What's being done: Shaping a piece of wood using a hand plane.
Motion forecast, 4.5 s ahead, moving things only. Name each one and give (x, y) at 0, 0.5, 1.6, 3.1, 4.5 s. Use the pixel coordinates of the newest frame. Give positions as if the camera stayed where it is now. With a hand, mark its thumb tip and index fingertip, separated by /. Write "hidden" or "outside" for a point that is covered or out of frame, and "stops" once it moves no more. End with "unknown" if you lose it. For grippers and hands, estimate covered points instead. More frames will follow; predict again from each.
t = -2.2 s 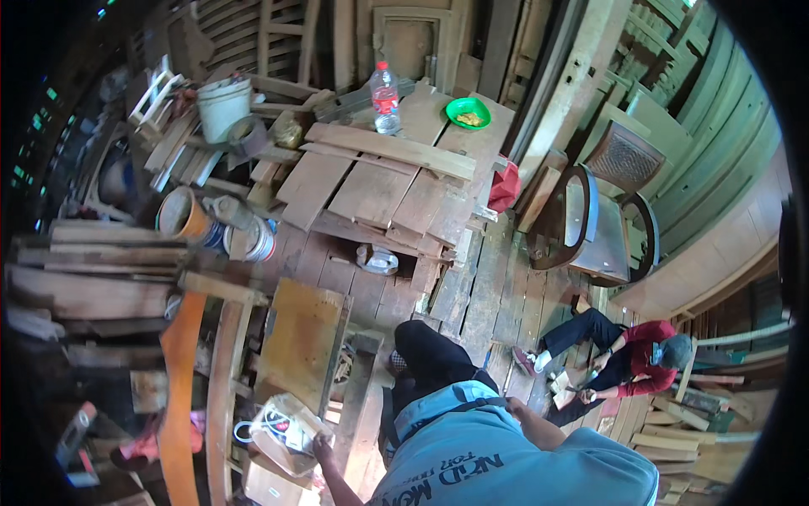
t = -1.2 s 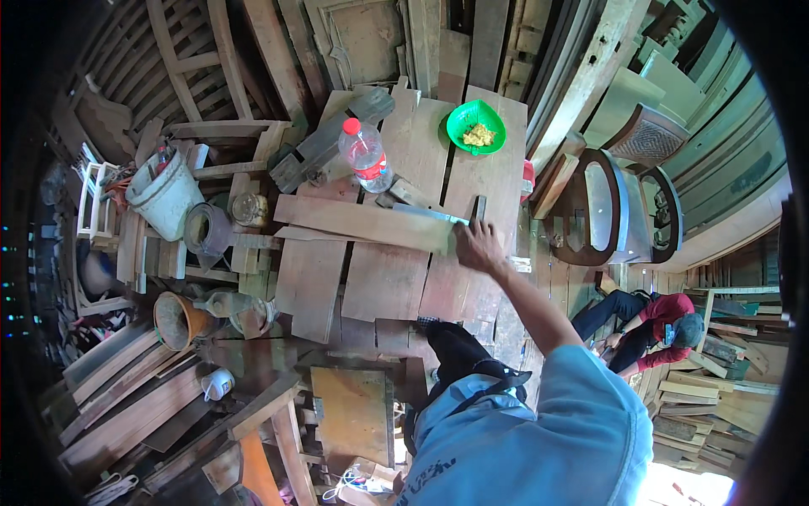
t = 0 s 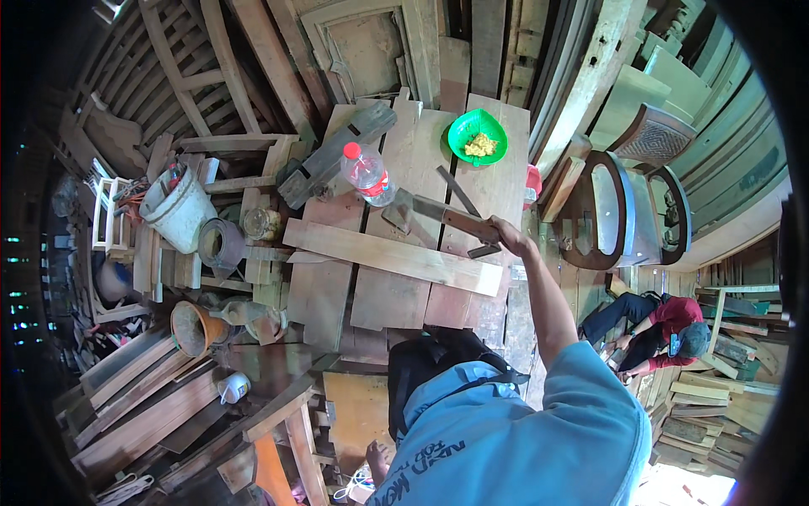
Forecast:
long pale wooden plank: (392, 257) (392, 257) (392, 257) (399, 242) (409, 277)
wooden sanding block: (449, 216) (451, 210) (450, 262) (473, 318) (394, 247)
thin paddle-shaped wooden stick: (316, 258) (316, 258) (316, 258) (316, 258) (291, 317)
metal try square: (465, 206) (463, 194) (496, 238) stops
left hand: (379, 438)/(379, 434) (353, 408)/(355, 404) (365, 288)/(367, 280) (394, 261)/(392, 235) (291, 347)/(289, 343)
right hand: (484, 220)/(474, 231) (478, 227)/(474, 212) (455, 291)/(468, 284) (458, 348)/(472, 339) (420, 253)/(417, 237)

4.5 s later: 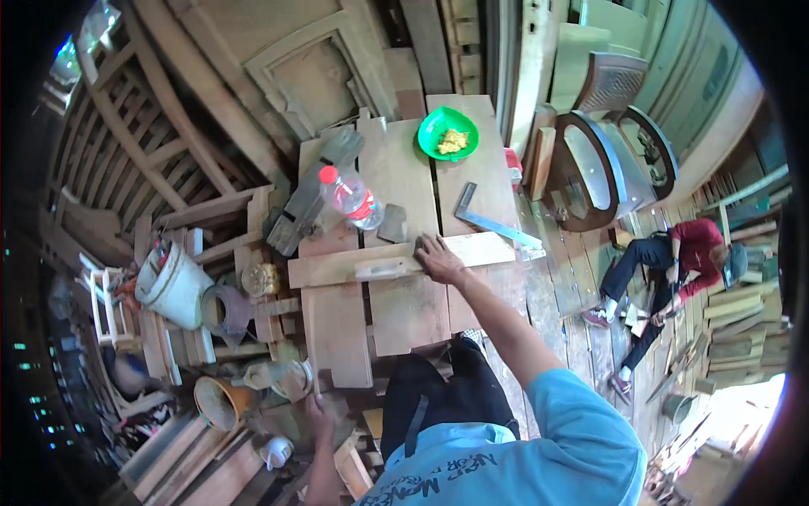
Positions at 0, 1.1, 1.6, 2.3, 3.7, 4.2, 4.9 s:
wooden sanding block: (396, 267) (393, 309) (395, 301) (426, 288) (438, 310) (429, 313) (497, 324)
thin paddle-shaped wooden stick: (313, 367) (358, 259) (368, 274) (379, 328) (376, 312) (373, 318) (381, 318)
left hand: (322, 398)/(319, 394) (331, 299)/(325, 291) (334, 305)/(333, 289) (367, 308)/(368, 297) (387, 267)/(372, 255) (395, 270)/(385, 263) (394, 279)/(386, 260)
right hand: (423, 266)/(415, 251) (422, 311)/(414, 292) (425, 307)/(416, 284) (430, 321)/(445, 292) (449, 333)/(454, 308) (443, 340)/(445, 317) (486, 356)/(503, 331)

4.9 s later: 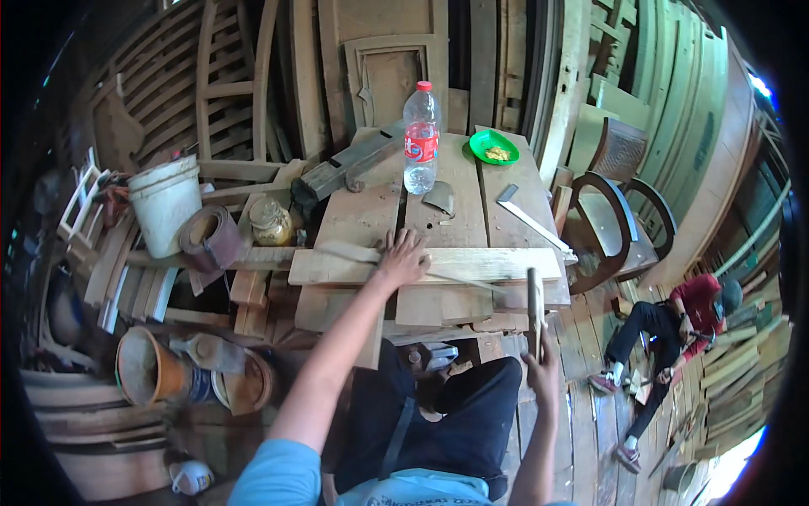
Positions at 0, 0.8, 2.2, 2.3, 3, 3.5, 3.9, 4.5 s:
wooden sanding block: (536, 316) (533, 345) (467, 273) (417, 301) (439, 280) (419, 292) (433, 270) (415, 290)
thin paddle-shaped wooden stick: (415, 269) (388, 289) (384, 287) (374, 291) (376, 283) (373, 286) (377, 283) (379, 280)
left hand: (425, 256)/(420, 236) (400, 325)/(382, 306) (338, 321)/(339, 313) (338, 318)/(336, 310) (339, 300)/(336, 301) stops
right hand: (523, 358)/(541, 328) (519, 395)/(534, 361) (458, 314)/(463, 288) (443, 331)/(442, 302) (453, 316)/(456, 286) (440, 321)/(440, 291) (436, 305)/(440, 274) (433, 318)/(433, 294)

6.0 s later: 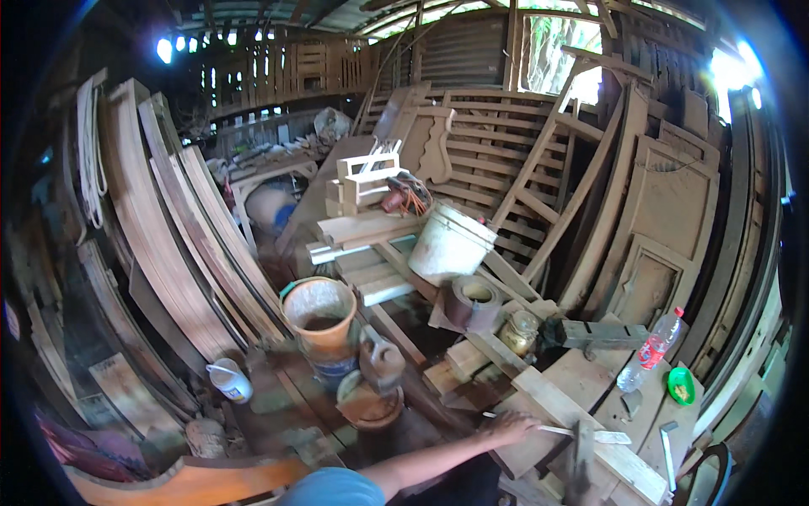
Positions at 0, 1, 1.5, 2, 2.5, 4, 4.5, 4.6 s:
wooden sanding block: (583, 460) (585, 456) (616, 455) (591, 450) (551, 447) (584, 443) (622, 446) (589, 446)
thin paddle-shaped wooden stick: (560, 431) (562, 431) (565, 431) (560, 432) (566, 427) (582, 426) stops
left hand: (539, 426)/(538, 424) (535, 427)/(530, 427) (535, 422)/(530, 421) (531, 425)/(525, 423) (539, 423)/(534, 420) (554, 423)/(549, 422) stops
right hand: (578, 480)/(593, 459) (572, 488)/(591, 469) (586, 481)/(606, 461) (575, 479)/(595, 457) (547, 481)/(566, 457) (584, 470)/(598, 454) (598, 468)/(616, 455) (586, 477)/(601, 456)

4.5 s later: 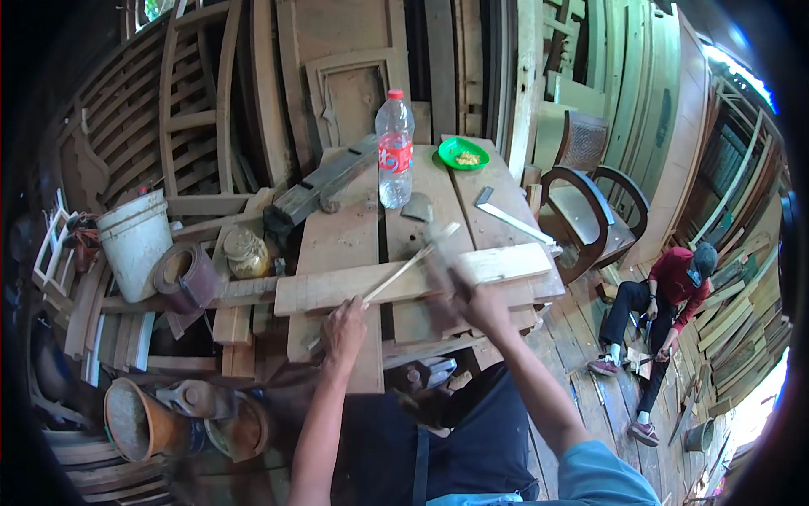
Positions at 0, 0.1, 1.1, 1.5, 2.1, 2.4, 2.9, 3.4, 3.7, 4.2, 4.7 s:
wooden sanding block: (449, 263) (415, 291) (437, 268) (441, 263) (453, 257) (469, 251) (415, 296) (463, 272) (465, 274) (408, 316) (469, 274)
right hand: (449, 302)/(453, 273) (448, 316)/(439, 286) (447, 307)/(445, 275) (432, 313)/(433, 282) (444, 302)/(447, 272) (459, 291)/(455, 264) (453, 317)/(442, 291) (458, 311)/(459, 282) (465, 308)/(470, 279) (435, 356)/(423, 325) (462, 318)/(468, 286)

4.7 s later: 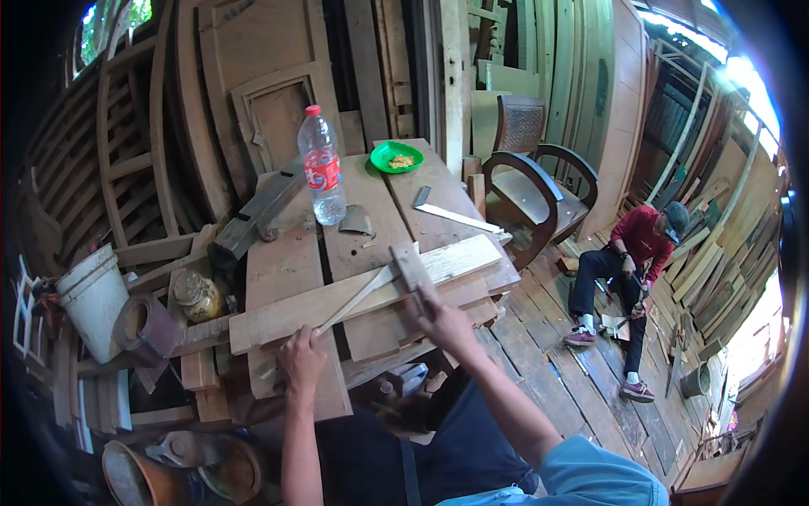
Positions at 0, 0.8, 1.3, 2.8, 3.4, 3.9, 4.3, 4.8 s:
wooden sanding block: (416, 280) (353, 332) (405, 282) (351, 338) (385, 288) (374, 301) (415, 276) (354, 334)
thin paddle-shaped wooden stick: (345, 309) (338, 292) (333, 297) (346, 308) stops
left hand: (314, 332)/(311, 339) (292, 324)/(287, 319) (283, 331)/(280, 327) (307, 334)/(303, 339) stops
right hand: (418, 325)/(418, 292) (391, 353)/(397, 347) (399, 332)/(402, 309) (395, 350)/(392, 328) (403, 339)/(397, 313) (398, 334)/(405, 319) (408, 313)/(415, 293) (393, 353)/(390, 330)

